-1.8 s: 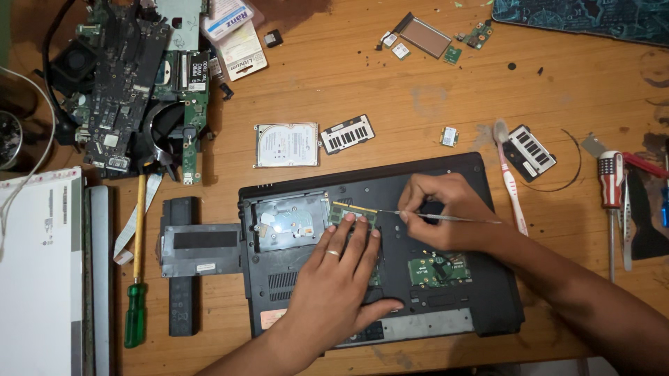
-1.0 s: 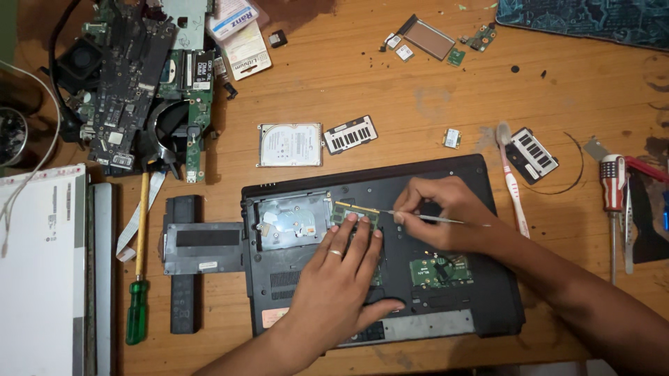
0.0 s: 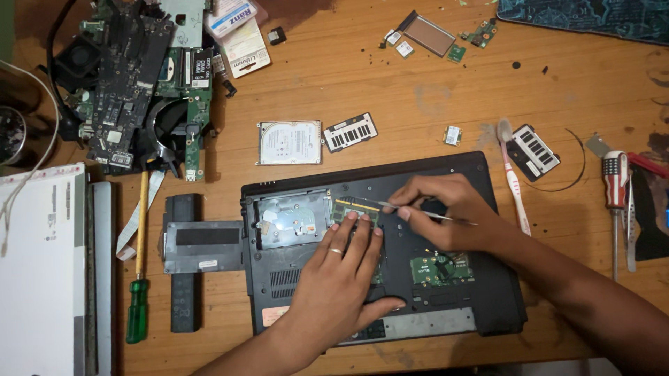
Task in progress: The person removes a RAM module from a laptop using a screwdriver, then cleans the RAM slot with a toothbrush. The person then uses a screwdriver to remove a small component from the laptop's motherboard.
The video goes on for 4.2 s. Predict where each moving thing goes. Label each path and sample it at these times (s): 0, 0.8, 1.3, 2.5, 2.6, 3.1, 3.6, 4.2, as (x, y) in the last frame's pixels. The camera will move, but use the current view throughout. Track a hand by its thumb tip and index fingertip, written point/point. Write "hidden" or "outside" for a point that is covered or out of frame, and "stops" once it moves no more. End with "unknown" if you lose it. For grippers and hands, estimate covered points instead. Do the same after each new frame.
thin metal spudger: (422, 212) (412, 214) (403, 215) (398, 216) (398, 216) (396, 215) (400, 214) (405, 213)
right hand: (401, 212)/(396, 206) (396, 219)/(389, 213) (392, 227)/(380, 213) (390, 232)/(373, 211) (390, 232)/(372, 211) (390, 229)/(372, 209) (393, 223)/(375, 209) (397, 219)/(381, 212)

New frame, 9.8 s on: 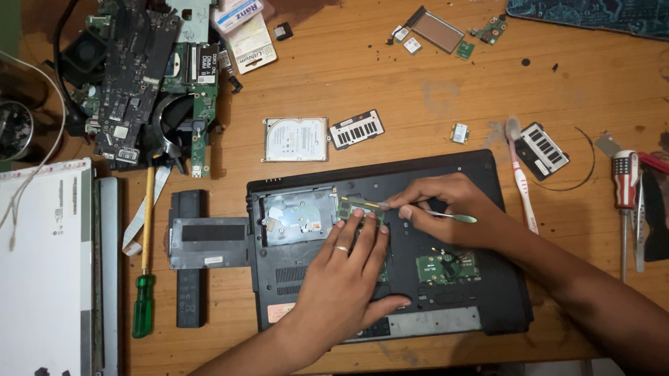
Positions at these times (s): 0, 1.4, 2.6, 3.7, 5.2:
thin metal spudger: (415, 209) (421, 210) (428, 212) stops
right hand: (403, 213)/(398, 209) (405, 211)/(400, 209) (412, 211)/(410, 210) (415, 213)/(414, 213) (419, 214)/(419, 213)

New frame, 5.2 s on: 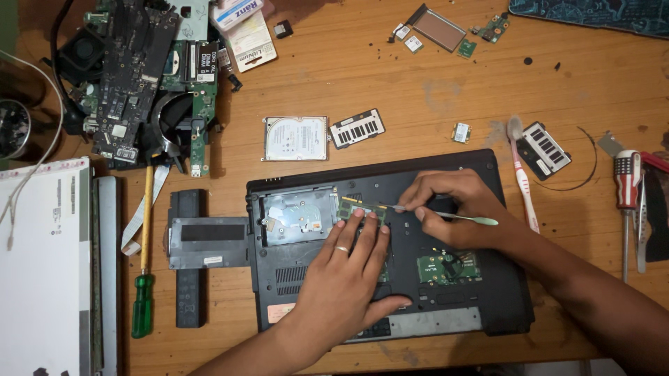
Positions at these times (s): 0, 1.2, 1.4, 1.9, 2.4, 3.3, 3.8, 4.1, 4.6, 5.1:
green RAM module: (362, 211) (361, 211) (362, 211) (362, 211) (362, 211) (361, 211) (370, 220) (376, 224) (341, 205) (339, 202)
thin metal spudger: (433, 213) (432, 211) (430, 213) (428, 213) (427, 213) (427, 210) (431, 203) (430, 201) (432, 213) (416, 240)
left hand: (408, 303)/(381, 228) (408, 304)/(380, 229) (408, 304)/(380, 229) (408, 304)/(381, 229) (406, 302)/(381, 228) (405, 302)/(380, 228) (363, 246)/(362, 215) (364, 242)/(365, 225) (331, 214)/(333, 201) (327, 212)/(330, 198)
right hand: (421, 213)/(420, 212) (421, 211)/(419, 207) (419, 215)/(415, 210) (417, 217)/(415, 213) (417, 216)/(415, 213) (416, 212)/(415, 208) (418, 203)/(417, 198) (418, 200)/(417, 197) (427, 213)/(416, 209) (417, 244)/(399, 243)

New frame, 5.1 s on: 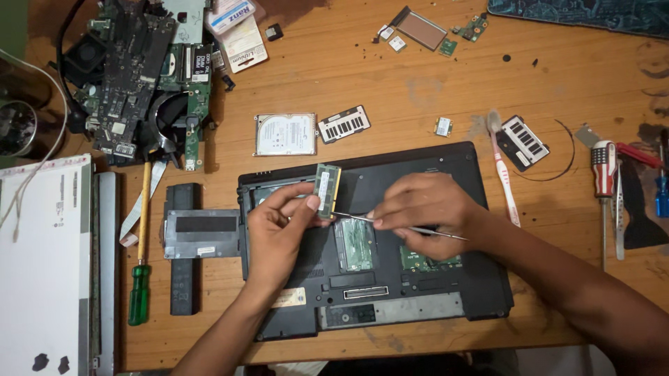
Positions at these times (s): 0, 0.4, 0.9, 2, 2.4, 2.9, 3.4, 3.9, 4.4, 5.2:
thin metal spudger: (398, 225) (402, 215) (407, 202) (408, 196) (408, 204) (406, 208) (406, 210) (406, 210) (408, 206) (423, 185)
right hand: (400, 229)/(381, 227) (400, 222)/(383, 218) (401, 209)/(384, 206) (400, 202)/(387, 195) (401, 207)/(386, 202) (402, 207)/(387, 202) (403, 210)/(388, 203) (402, 210)/(387, 204) (403, 210)/(387, 205) (415, 182)/(407, 173)

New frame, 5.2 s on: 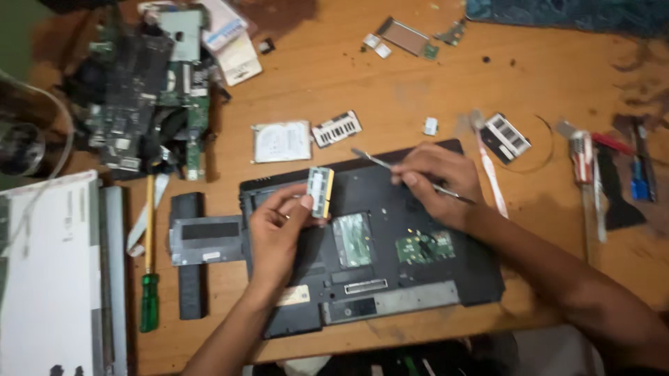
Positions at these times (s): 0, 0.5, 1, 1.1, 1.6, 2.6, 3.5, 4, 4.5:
green RAM module: (319, 192) (311, 182) (330, 147) (349, 145) (366, 134) stops
thin metal spudger: (413, 178) (560, 186) (558, 196) (537, 189) stops
pink and white toothbrush: (489, 165) (489, 165) (489, 165) (489, 165) (489, 165) (489, 165) (490, 159) (491, 159) (575, 182)
left hand: (308, 197)/(312, 187) (304, 192)/(306, 178) (324, 160)/(323, 142) (338, 154)/(339, 138) (344, 138)/(342, 125) (226, 193)/(219, 179) (235, 199)/(228, 185) (243, 201)/(237, 189) (247, 205)/(241, 193)
right hand: (406, 175)/(398, 167) (523, 202)/(543, 168) (514, 223)/(533, 192) (514, 223)/(531, 193) (516, 224)/(532, 193) outside (500, 212)/(504, 211) (499, 176)/(507, 180) (554, 205)/(562, 197)

